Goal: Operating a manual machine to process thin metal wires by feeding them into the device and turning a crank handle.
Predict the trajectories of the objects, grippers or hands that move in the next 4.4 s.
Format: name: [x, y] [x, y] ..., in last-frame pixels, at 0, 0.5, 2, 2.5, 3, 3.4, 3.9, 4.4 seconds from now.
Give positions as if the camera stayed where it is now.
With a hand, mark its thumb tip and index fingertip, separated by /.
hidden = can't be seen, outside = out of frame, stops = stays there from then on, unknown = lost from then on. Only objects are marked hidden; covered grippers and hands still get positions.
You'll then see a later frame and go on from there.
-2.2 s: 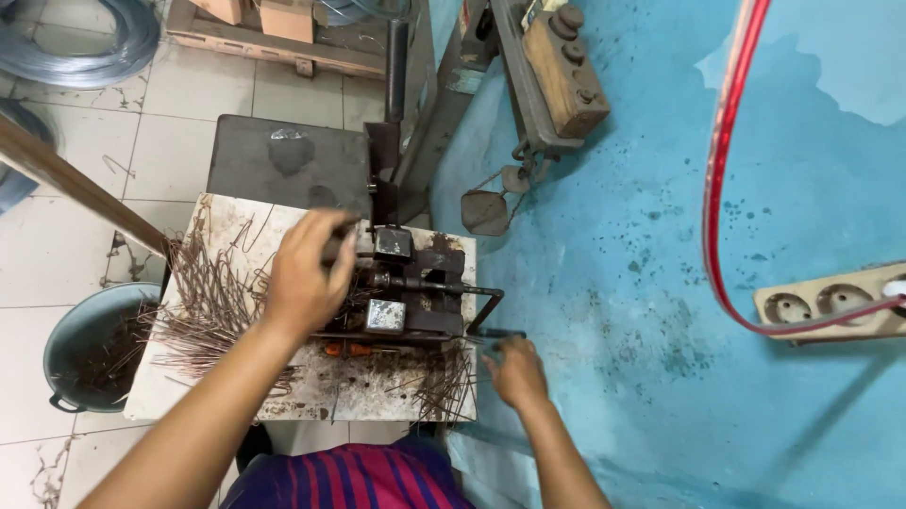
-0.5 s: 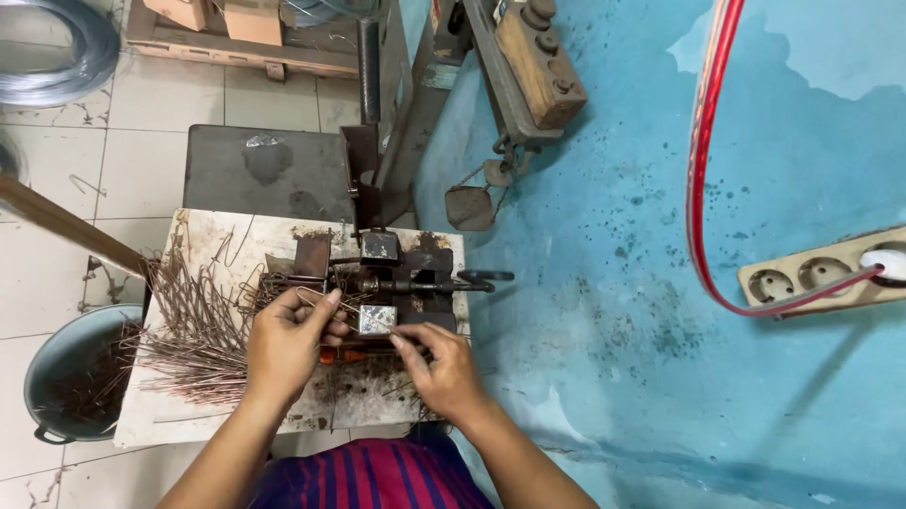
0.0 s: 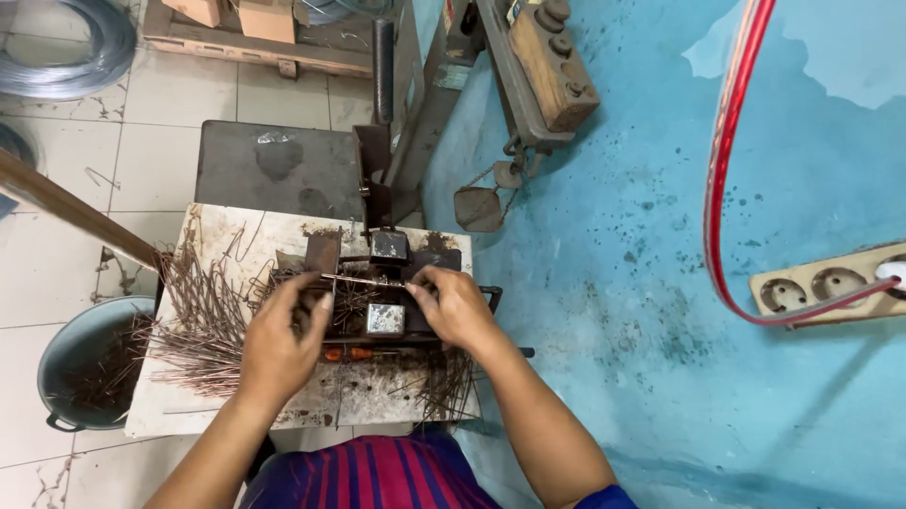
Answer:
black metal crank handle: [494, 303] [494, 303] [475, 292] [472, 309] [504, 345] [486, 240] [482, 339] [472, 302]
hinged clamp lever with black grip: [382, 116] [382, 116] [382, 116] [382, 116] [383, 134] [391, 315] stops
left hand: [328, 298]/[319, 279] [354, 323]/[344, 277] [328, 307]/[348, 271] [341, 305]/[353, 258] [413, 84]/[379, 48] [436, 355]/[417, 362] [430, 372]/[407, 380] [433, 367]/[410, 376]
right hand: [415, 288]/[413, 287] [405, 284]/[403, 282] [462, 303]/[463, 293] [461, 345]/[475, 311] [507, 402]/[501, 383] [498, 203]/[500, 186] [497, 400]/[497, 387] [471, 343]/[484, 337]

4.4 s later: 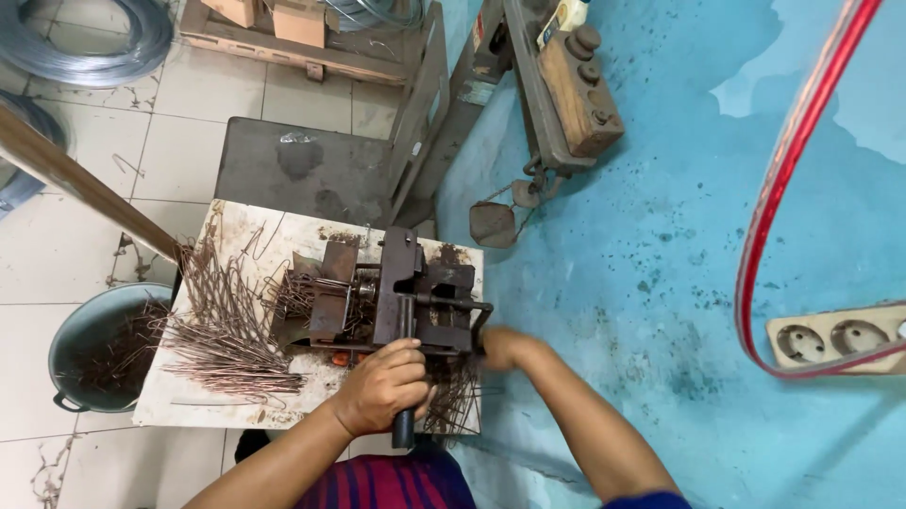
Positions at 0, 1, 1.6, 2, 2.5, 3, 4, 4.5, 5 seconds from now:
black metal crank handle: [480, 325] [481, 293] [517, 276] [486, 286] [539, 387] [534, 390] [493, 333] stops
hinged clamp lever with black grip: [405, 336] [408, 332] [408, 337] [409, 332] [431, 254] [415, 145] [416, 134] stops
left hand: [437, 390]/[414, 397] [437, 383]/[410, 392] [441, 388]/[419, 396] [441, 389]/[419, 392] [473, 222]/[444, 244] [411, 183]/[405, 136] [253, 388]/[242, 382] [246, 383]/[244, 381] [250, 378]/[222, 379]
right hand: [474, 365]/[488, 360] [481, 298]/[483, 299] [548, 253]/[549, 235] [484, 265]/[487, 255] [498, 390]/[522, 436] [489, 389]/[510, 420] [325, 390]/[310, 384] [307, 390]/[307, 383] [378, 405]/[380, 391]

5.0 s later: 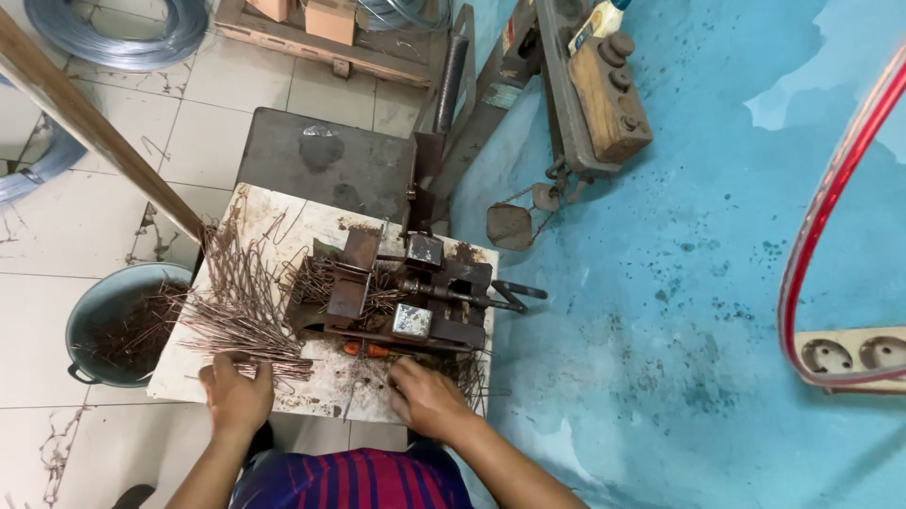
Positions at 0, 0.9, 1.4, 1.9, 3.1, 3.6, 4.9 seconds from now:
black metal crank handle: [510, 296] [510, 296] [510, 296] [510, 296] [520, 277] [507, 325] [514, 357]
hinged clamp lever with black grip: [442, 126] [442, 126] [442, 126] [442, 126] [442, 126] [442, 126] [425, 331]
thin metal wire: hidden [428, 322] [401, 282] [390, 294] hidden hidden hidden
left hand: [265, 361]/[238, 361] [391, 304]/[397, 302] [379, 317]/[380, 279] [379, 306]/[376, 296] [365, 299]/[388, 262] [412, 254]/[405, 219] [458, 389]/[436, 394]
right hand: [391, 395]/[392, 381] [465, 337]/[461, 336] [428, 288]/[427, 286] [380, 339]/[382, 337] [496, 318]/[511, 265] [475, 377]/[489, 337] [499, 418]/[506, 414]

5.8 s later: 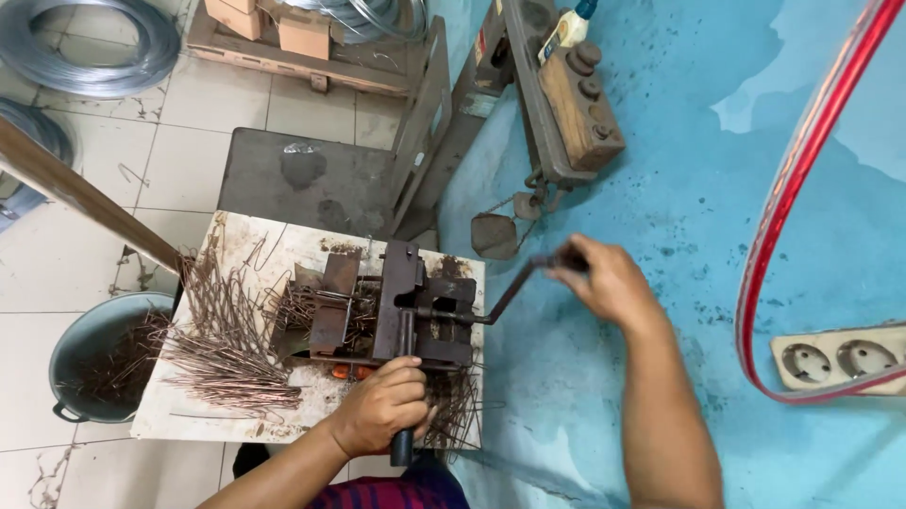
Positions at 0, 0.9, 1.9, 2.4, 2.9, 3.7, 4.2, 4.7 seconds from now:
black metal crank handle: [512, 290] [480, 309] [534, 378] [511, 369] [506, 368] [486, 350] stops
hinged clamp lever with black grip: [405, 353] [406, 349] [419, 323] [415, 160] [413, 151] stops
left hand: [438, 406]/[414, 416] [437, 401]/[411, 417] [464, 338]/[438, 351] [414, 194]/[408, 152] [355, 328]/[351, 337] [262, 410]/[259, 391] [258, 413]/[256, 391] [268, 412]/[261, 393]
right hand: [547, 275]/[558, 261] [492, 320]/[481, 319] [544, 426]/[548, 419] [491, 400]/[499, 388] [488, 391]/[497, 386] [302, 405]/[298, 401] [295, 402]/[294, 403] [362, 408]/[349, 389]

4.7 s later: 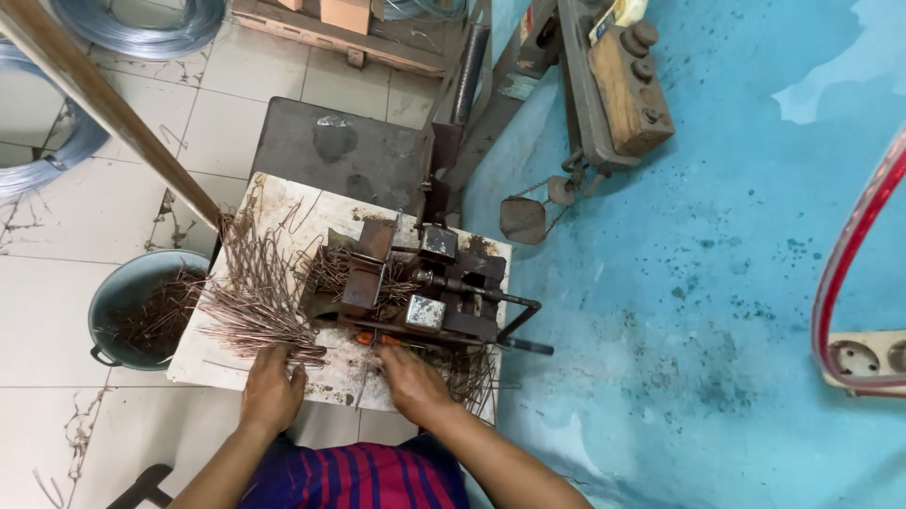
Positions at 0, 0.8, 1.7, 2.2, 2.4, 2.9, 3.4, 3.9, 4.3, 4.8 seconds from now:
black metal crank handle: [517, 322] [517, 322] [517, 322] [517, 322] [536, 303] [532, 303] [522, 319] [524, 349] [585, 320] [510, 276]
hinged clamp lever with black grip: [459, 119] [459, 119] [459, 119] [459, 119] [459, 119] [459, 119] [459, 119] [459, 119] [462, 156] [437, 312]
thin metal wire: [367, 368] [441, 313] [412, 272] [410, 276] [408, 276] hidden hidden hidden hidden hidden
left hand: [299, 367]/[293, 348] [419, 284]/[423, 282] [401, 300]/[398, 273] [356, 285]/[390, 265] [379, 293]/[389, 278] [380, 293]/[398, 265] [387, 291]/[413, 244] [473, 120]/[445, 82] [519, 130]/[507, 118] [458, 372]/[447, 373]
right hand: [389, 371]/[378, 352] [465, 338]/[461, 334] [438, 280]/[439, 280] [446, 330]/[442, 329] [539, 334]/[553, 311] [511, 315]/[514, 315] [504, 341]/[508, 326] [504, 410]/[510, 372] [592, 344]/[597, 335] [512, 280]/[504, 265]

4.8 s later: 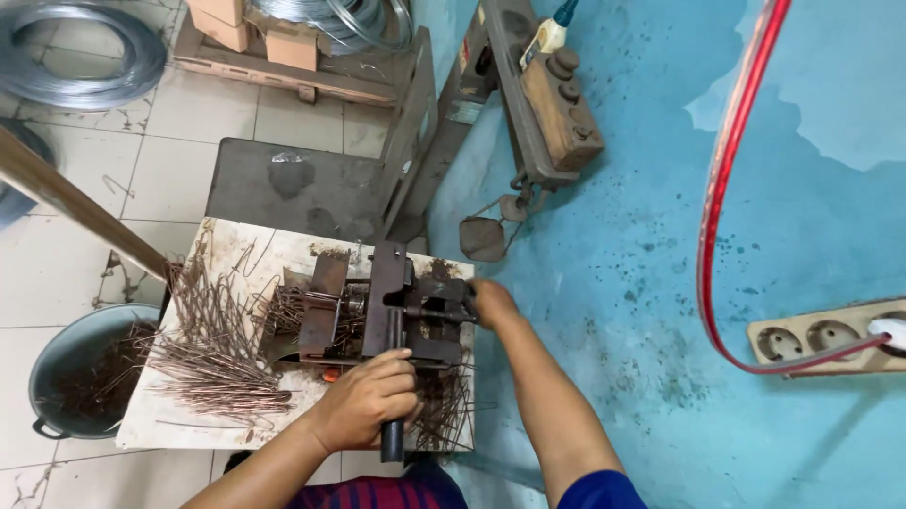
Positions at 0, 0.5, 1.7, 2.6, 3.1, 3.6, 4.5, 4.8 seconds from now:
black metal crank handle: [469, 301] [502, 334] [473, 325] [475, 364] [477, 283] [479, 362] [484, 325] [484, 325]
hinged clamp lever with black grip: [395, 348] [398, 351] [397, 348] [397, 350] [396, 348] [408, 322] [398, 150] [399, 151]
left hand: [418, 409]/[407, 411] [423, 413]/[408, 411] [427, 403]/[409, 404] [426, 401]/[406, 404] [424, 402]/[407, 401] [452, 329]/[430, 349] [391, 206]/[385, 162] [291, 325]/[294, 313]
right hand: [474, 303]/[466, 289] [534, 372]/[534, 353] [471, 340]/[478, 344] [482, 433]/[480, 407] [484, 250]/[491, 239] [469, 406]/[480, 420] [420, 423]/[434, 409] [305, 420]/[310, 391]

